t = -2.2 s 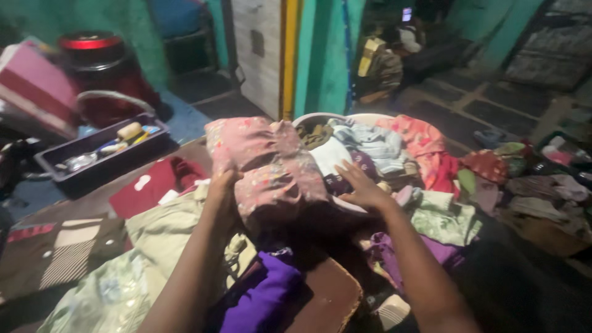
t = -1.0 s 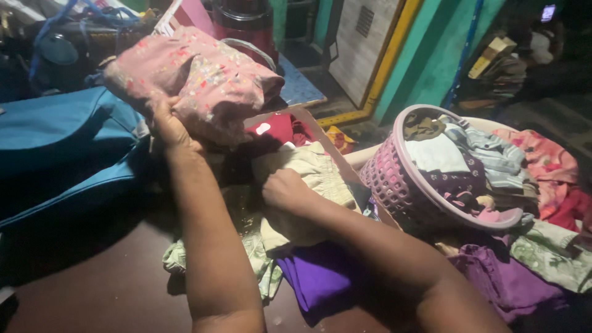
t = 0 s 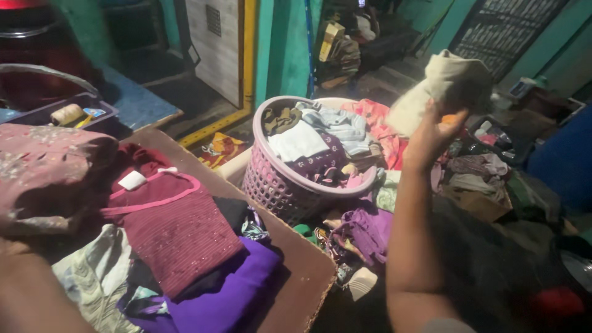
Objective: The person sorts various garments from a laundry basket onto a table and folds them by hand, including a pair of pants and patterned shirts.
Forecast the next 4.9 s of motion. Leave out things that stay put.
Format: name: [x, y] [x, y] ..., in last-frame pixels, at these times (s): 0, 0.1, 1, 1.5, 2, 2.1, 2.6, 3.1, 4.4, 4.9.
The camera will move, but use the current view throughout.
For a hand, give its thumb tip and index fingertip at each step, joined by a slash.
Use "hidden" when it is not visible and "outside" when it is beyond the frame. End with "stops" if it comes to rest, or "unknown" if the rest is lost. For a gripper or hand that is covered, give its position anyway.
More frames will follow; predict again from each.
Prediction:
pink floral garment: [51, 176] [52, 177] [33, 177] [140, 94] [234, 127] [249, 126] [475, 75] [347, 101] [342, 96] [347, 98]
beige pants: [442, 88] [444, 88] [341, 159] [345, 154] stops
left hand: [1, 235]/[14, 212] [7, 241]/[18, 219] outside [138, 138]/[145, 120] [249, 155]/[257, 133] [228, 150]/[241, 135] [235, 176]/[239, 165] [239, 185]/[244, 172] [239, 187]/[246, 174] [238, 181]/[242, 169]
right hand: [433, 104]/[463, 106] [413, 110]/[414, 108] [327, 172]/[329, 155] [277, 142]/[284, 103] [262, 166]/[274, 142] [285, 154]/[297, 140] [455, 103]/[499, 86] [345, 124]/[335, 110] [360, 78]/[367, 70] [351, 99]/[359, 93]

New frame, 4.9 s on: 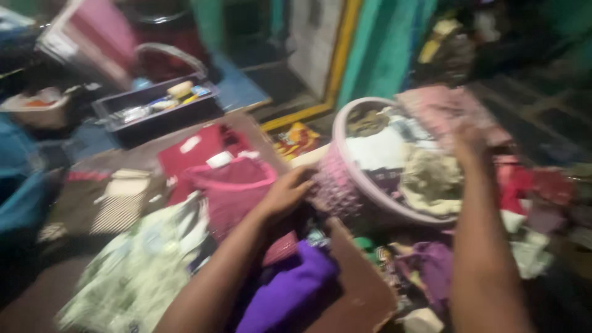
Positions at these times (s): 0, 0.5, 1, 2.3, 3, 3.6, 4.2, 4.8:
dark red garment with white dots: [196, 151] [196, 151] [216, 149] [533, 212] [483, 208] [494, 201] [494, 204] [488, 289]
left hand: [312, 183]/[319, 171] [187, 133]/[194, 121] [206, 155]/[183, 132] [524, 191]/[512, 155] [356, 232]/[375, 197] [357, 235]/[372, 208] [356, 232]/[370, 210] [334, 181]/[329, 154]
right hand: [455, 122]/[465, 117] [284, 244]/[264, 194] [257, 271]/[245, 260] [434, 186]/[456, 171] [498, 198]/[514, 184] [463, 172]/[466, 157] [461, 171]/[462, 163] [418, 157]/[423, 142]

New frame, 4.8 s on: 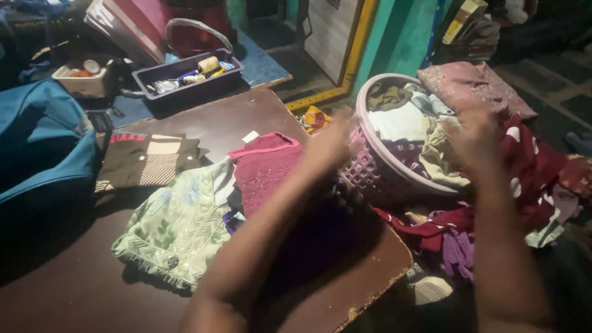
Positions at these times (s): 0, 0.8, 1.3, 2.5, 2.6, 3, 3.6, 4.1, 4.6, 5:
bright purple garment: [310, 236] [310, 236] [276, 248] [456, 39] [446, 35] [406, 94] [399, 103] [422, 95] stops
black garment: [323, 171] [323, 171] [279, 188] [291, 169] [291, 169] [291, 169] [291, 169] [291, 169] [258, 161] [330, 159]
maroon top with pink trim: [266, 166] [268, 162] [286, 147] [251, 143] [252, 142] [252, 141] [256, 144] [261, 141] [171, 109] [197, 115]
left hand: [358, 143]/[355, 117] [267, 100]/[258, 69] [280, 141]/[279, 137] [269, 178]/[272, 167] [269, 178]/[273, 166] [269, 183]/[274, 167] [268, 183]/[273, 165] [251, 126]/[251, 126] [121, 79]/[121, 65] [186, 86]/[192, 84]
right hand: [446, 122]/[452, 107] [293, 184]/[286, 171] [314, 235]/[287, 229] [528, 33]/[498, 3] [505, 46]/[477, 23] [425, 94]/[422, 86] [390, 103]/[399, 88] [333, 120]/[330, 102] [276, 170]/[269, 151] [336, 126]/[344, 106]

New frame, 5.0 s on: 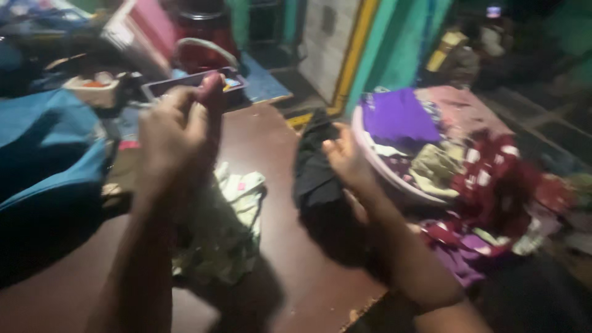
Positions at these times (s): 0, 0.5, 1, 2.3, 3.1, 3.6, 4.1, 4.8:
black garment: [322, 176] [356, 172] [397, 158] hidden [394, 169] stops
maroon top with pink trim: [208, 130] [279, 170] [219, 158] [412, 143] [447, 162] stops
left hand: [201, 104]/[204, 103] [254, 141]/[260, 129] [214, 126]/[224, 116] [295, 172]/[308, 137] [295, 196]/[311, 180] [269, 183]/[285, 164] [173, 138]/[181, 114] [166, 165]/[176, 128]
right hand: [327, 144]/[334, 127] [393, 164]/[405, 152] [401, 185]/[399, 171] [432, 128]/[450, 112] [508, 114]/[505, 103] [420, 150]/[420, 138] [302, 171]/[296, 141] [225, 219]/[214, 216]

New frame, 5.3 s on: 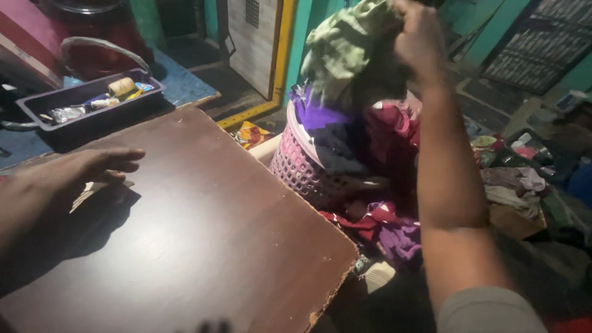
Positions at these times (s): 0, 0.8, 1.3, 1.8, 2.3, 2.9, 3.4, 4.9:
light green floral garment: [350, 51] [346, 97] stops
brown shirt with striped panel: [97, 192] [97, 192] [69, 205] [92, 189] [219, 191] [214, 164] [92, 198] [159, 192]
left hand: [127, 193]/[136, 157] [133, 202]/[136, 158] [76, 205]/[65, 174] [114, 204]/[92, 180] [194, 199]/[195, 164] [180, 145]/[195, 152] outside/[34, 184] [142, 198]/[141, 172]
right hand: [401, 31]/[383, 13] [360, 62]/[364, 54] [324, 111]/[323, 107] [278, 84]/[272, 78] [228, 145]/[218, 131] [249, 128]/[245, 121] [236, 143]/[235, 141] [221, 169]/[217, 157]

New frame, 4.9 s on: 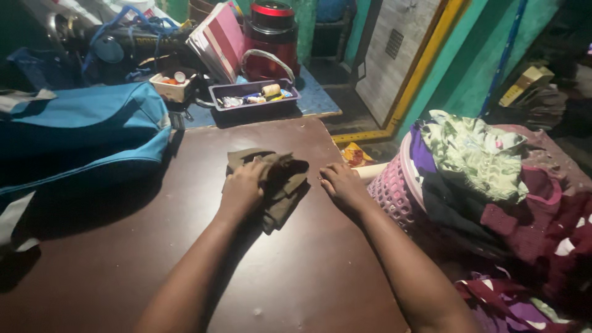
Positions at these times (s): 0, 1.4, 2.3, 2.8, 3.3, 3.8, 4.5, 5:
brown shirt with striped panel: [270, 183] [269, 161] [275, 162] [270, 167] [264, 169] [256, 173] stops
left hand: [258, 182]/[265, 162] [252, 190]/[259, 169] [244, 172]/[241, 163] [196, 166]/[196, 159] [317, 170]/[311, 154] [233, 168]/[225, 152] [356, 231]/[367, 192] [483, 261]/[512, 242]
right hand: [322, 183]/[322, 171] [316, 197]/[301, 176] [328, 192]/[312, 174] [329, 193]/[313, 175] [322, 193]/[311, 175] [312, 199]/[298, 180] [554, 211]/[585, 192] [529, 238]/[574, 232]

